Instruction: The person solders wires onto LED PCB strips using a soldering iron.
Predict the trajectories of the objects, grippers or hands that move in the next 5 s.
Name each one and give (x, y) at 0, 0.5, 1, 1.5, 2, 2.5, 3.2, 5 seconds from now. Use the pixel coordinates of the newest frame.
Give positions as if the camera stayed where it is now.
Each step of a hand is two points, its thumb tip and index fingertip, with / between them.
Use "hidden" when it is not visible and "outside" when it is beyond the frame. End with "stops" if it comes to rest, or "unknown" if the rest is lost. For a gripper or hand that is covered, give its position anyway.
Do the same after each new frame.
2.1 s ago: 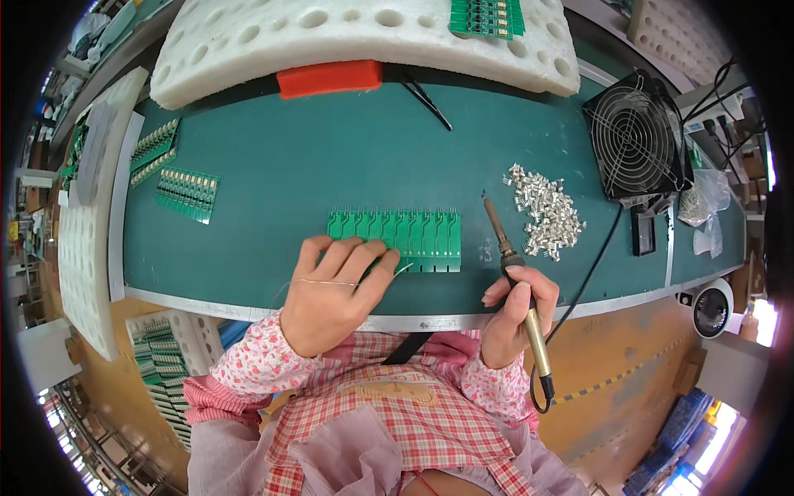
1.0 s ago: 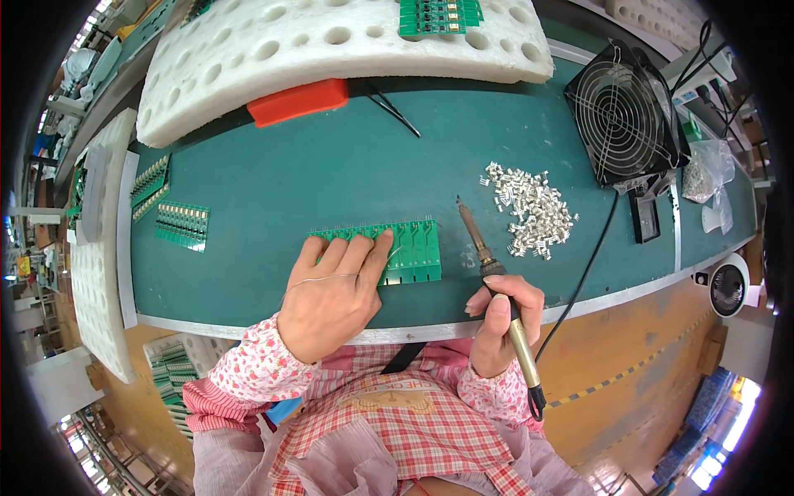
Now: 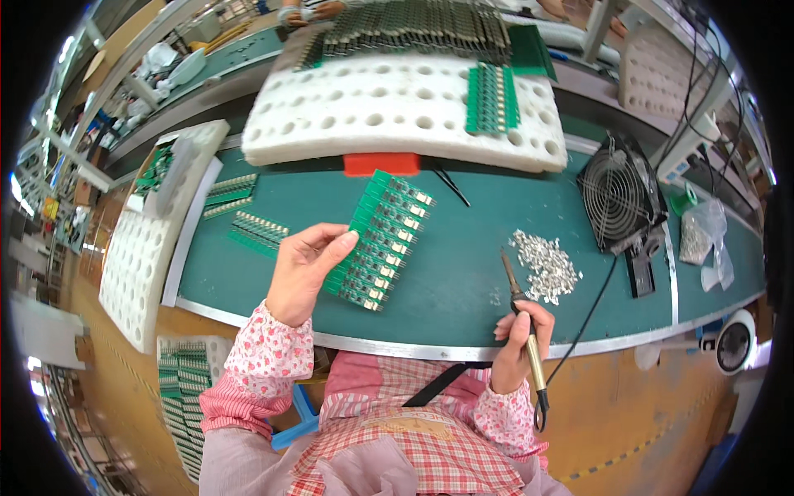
green PCB panel: (380, 241) (346, 253) (333, 248) (156, 319) (208, 452) (186, 394) (169, 403) (169, 388)
soldering iron: (522, 316) (523, 315) (522, 313) (544, 316) (533, 299) (539, 300) (546, 294) (546, 302)
left hand: (351, 239)/(358, 233) (314, 256)/(325, 247) (304, 250)/(316, 242) (163, 347)/(159, 346) (208, 455)/(212, 454) (192, 397)/(195, 396) (173, 407)/(179, 408) (176, 375)/(167, 384)
right hand: (521, 315)/(521, 304) (528, 305)/(523, 295) (533, 302)/(527, 292) (541, 292)/(540, 278) (527, 283)/(539, 264) (532, 284)/(543, 264) (541, 275)/(545, 263) (540, 279)/(547, 266)

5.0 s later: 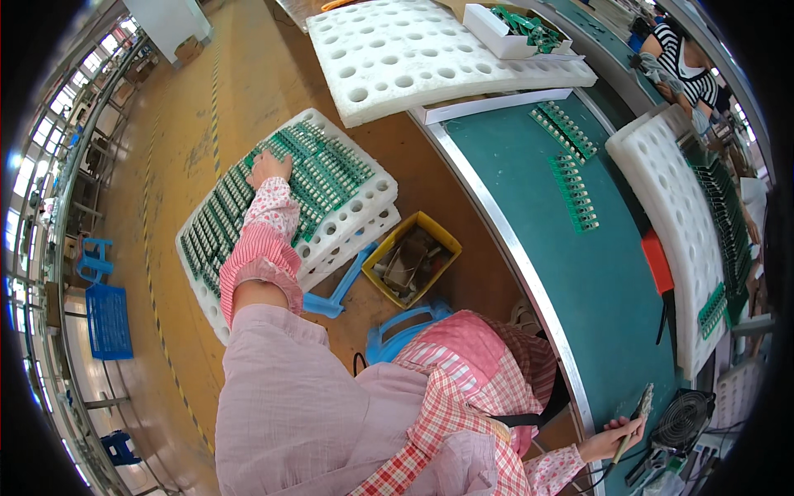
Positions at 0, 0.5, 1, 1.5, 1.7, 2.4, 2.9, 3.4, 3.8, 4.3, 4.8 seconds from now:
green PCB panel: (574, 192) (574, 192) (534, 166) (521, 154) (504, 157) (530, 173) (583, 242) (602, 272) (615, 294) (623, 313) (635, 322)
soldering iron: (629, 433) (626, 426) (628, 457) (637, 492) (649, 470) (660, 471) stops
thin solder wire: hidden hidden hidden hidden hidden hidden hidden (570, 197) (619, 225) (626, 257) hidden
left hand: (287, 155)/(265, 151) (321, 160)/(327, 162) (545, 168)/(524, 125) (532, 157)/(524, 122) (516, 153)/(515, 119) (533, 174)/(515, 134) (583, 230)/(575, 186) (607, 266)/(605, 211) (632, 292)/(640, 262) (649, 305)/(645, 297) (650, 321)/(650, 317)
right hand: (641, 419)/(641, 415) (637, 418)/(637, 410) (624, 454)/(626, 448) (643, 487)/(639, 485) (650, 472)/(649, 465) (643, 398)/(652, 395) (642, 384)/(649, 382) (646, 395)/(650, 396) (650, 386)/(656, 383) (651, 346)/(647, 342) (641, 353)/(639, 344)

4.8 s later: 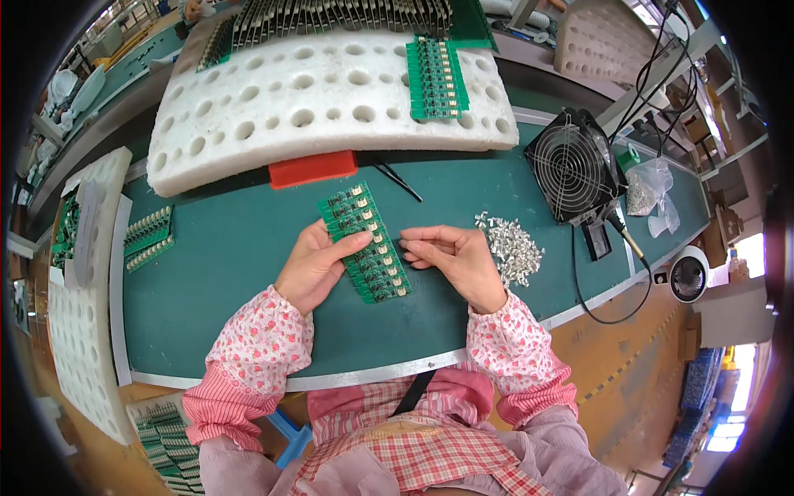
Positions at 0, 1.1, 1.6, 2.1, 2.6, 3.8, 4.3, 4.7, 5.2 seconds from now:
green PCB panel: (365, 243) (359, 265) (357, 274) (360, 280) (365, 288) (370, 287) (374, 283) stops
thin solder wire: hidden (285, 254) (284, 247) (281, 249) (283, 242) (387, 219) (395, 215) stops
small white LED component: (402, 242) (389, 227) (381, 221) (383, 232) (392, 248) hidden hidden hidden hidden
left hand: (365, 232)/(369, 217) (368, 239)/(364, 225) (372, 245)/(363, 232) (378, 257)/(362, 247) (389, 263)/(372, 244) (378, 258)/(368, 247) (384, 255)/(381, 246) stops
right hand: (415, 242)/(407, 233) (400, 228)/(400, 224) (390, 223)/(385, 225) (390, 235)/(391, 236) (406, 250)/(395, 242) (388, 295)/(392, 276) (480, 225)/(482, 219) (467, 227)/(468, 223) (407, 244)/(400, 248)

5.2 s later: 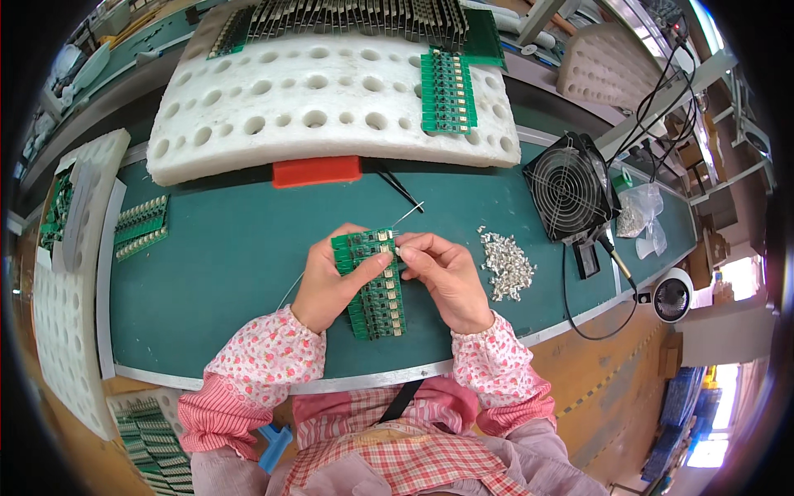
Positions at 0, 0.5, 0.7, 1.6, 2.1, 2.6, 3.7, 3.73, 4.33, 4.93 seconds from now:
thin solder wire: (399, 221) (399, 222) (400, 223) (396, 230) (407, 233) (409, 224) (411, 233) (412, 233) (383, 207) (403, 222)
small white LED component: (448, 245) (448, 245) (448, 245) (448, 245) (448, 246) (438, 256) (398, 261) (398, 261) hidden hidden
left hand: (387, 258)/(381, 246) (389, 260)/(381, 247) (390, 262)/(382, 248) (385, 269)/(371, 249) (390, 272)/(384, 256) (389, 266)/(387, 254) (391, 275)/(385, 258) (390, 274)/(384, 258) (388, 262)/(368, 235) (384, 274)/(375, 246)
right hand: (410, 251)/(403, 255) (405, 252)/(400, 253) (405, 254)/(401, 254) (473, 252)/(476, 239) (453, 253)/(457, 244) (445, 258)/(443, 252) (401, 266)/(399, 263) (400, 267)/(398, 264) (423, 273)/(429, 262) (478, 233)/(484, 232)

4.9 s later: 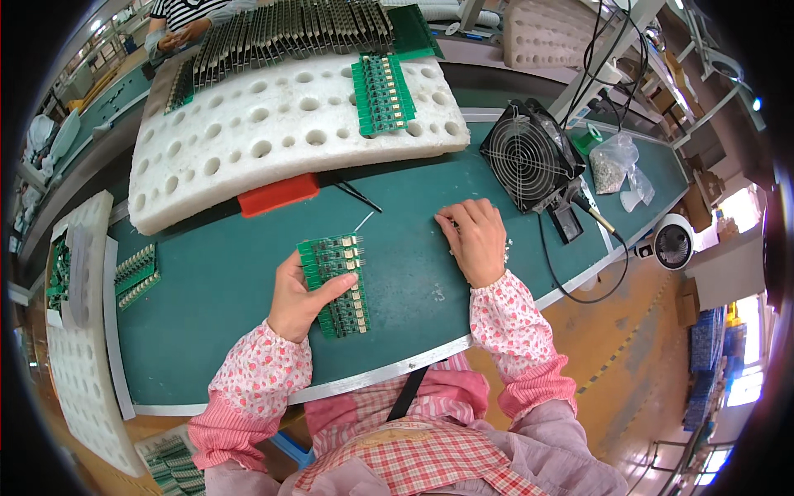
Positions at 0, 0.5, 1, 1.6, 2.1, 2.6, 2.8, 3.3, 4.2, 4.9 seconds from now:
green PCB panel: (335, 286) (336, 278) (338, 277) (340, 278) (342, 279) (342, 284) (343, 274) stops
thin solder wire: (361, 224) (353, 207) (346, 205) (353, 206) (359, 207) (362, 209) (356, 203) (349, 199) (355, 207) (361, 212)
small white LED component: hidden (423, 216) (423, 216) (423, 216) (423, 216) (423, 216) (423, 216) (423, 216) (364, 256) (363, 260)
left hand: (351, 276)/(340, 252) (343, 259)/(346, 247) (342, 258)/(341, 248) unknown
right hand: (444, 220)/(449, 218) (385, 258)/(381, 258) (369, 260)/(368, 255) (375, 256)/(372, 259) (374, 256)/(373, 258) (372, 260)/(376, 260) (388, 246)/(397, 236) (432, 222)/(434, 214) (373, 252)/(371, 255) (370, 261)/(375, 260)

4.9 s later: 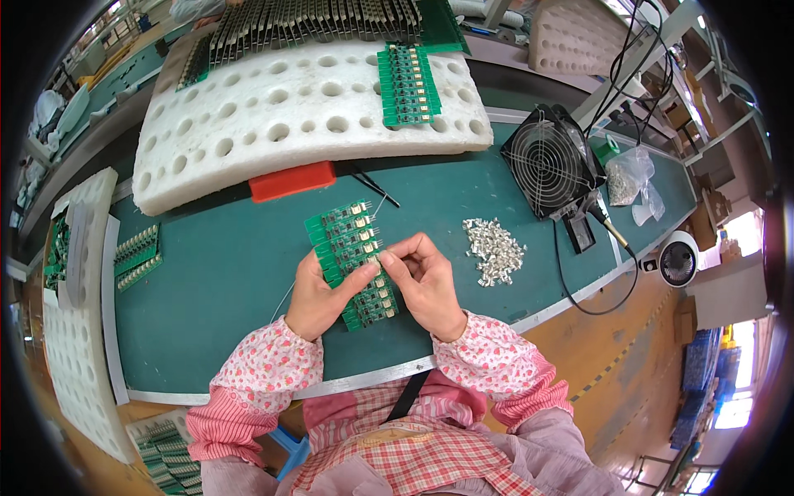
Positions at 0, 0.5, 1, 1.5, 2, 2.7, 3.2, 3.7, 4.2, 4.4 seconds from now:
green PCB panel: (352, 265) (338, 252) (352, 252) (347, 248) (358, 255) (359, 252) stops
thin solder wire: (378, 207) (357, 190) (332, 227) (307, 266) (285, 304) stops
small white LED component: hidden hidden hidden hidden hidden hidden hidden (412, 245) (402, 264) (398, 269)
left hand: (372, 267)/(369, 251) (348, 253)/(343, 233) (372, 268)/(360, 234) (368, 262)/(358, 234) (378, 273)/(370, 245) (388, 281)/(374, 245) (376, 271)/(363, 245) (379, 268)/(372, 243) stops
right hand: (385, 258)/(389, 257) (462, 254)/(469, 244) (451, 249)/(452, 243) (397, 258)/(389, 242) (396, 265)/(407, 242) (402, 263)/(414, 242) (464, 232)/(464, 223) (420, 248)/(421, 238) (411, 265)/(404, 254) (407, 272)/(405, 252)

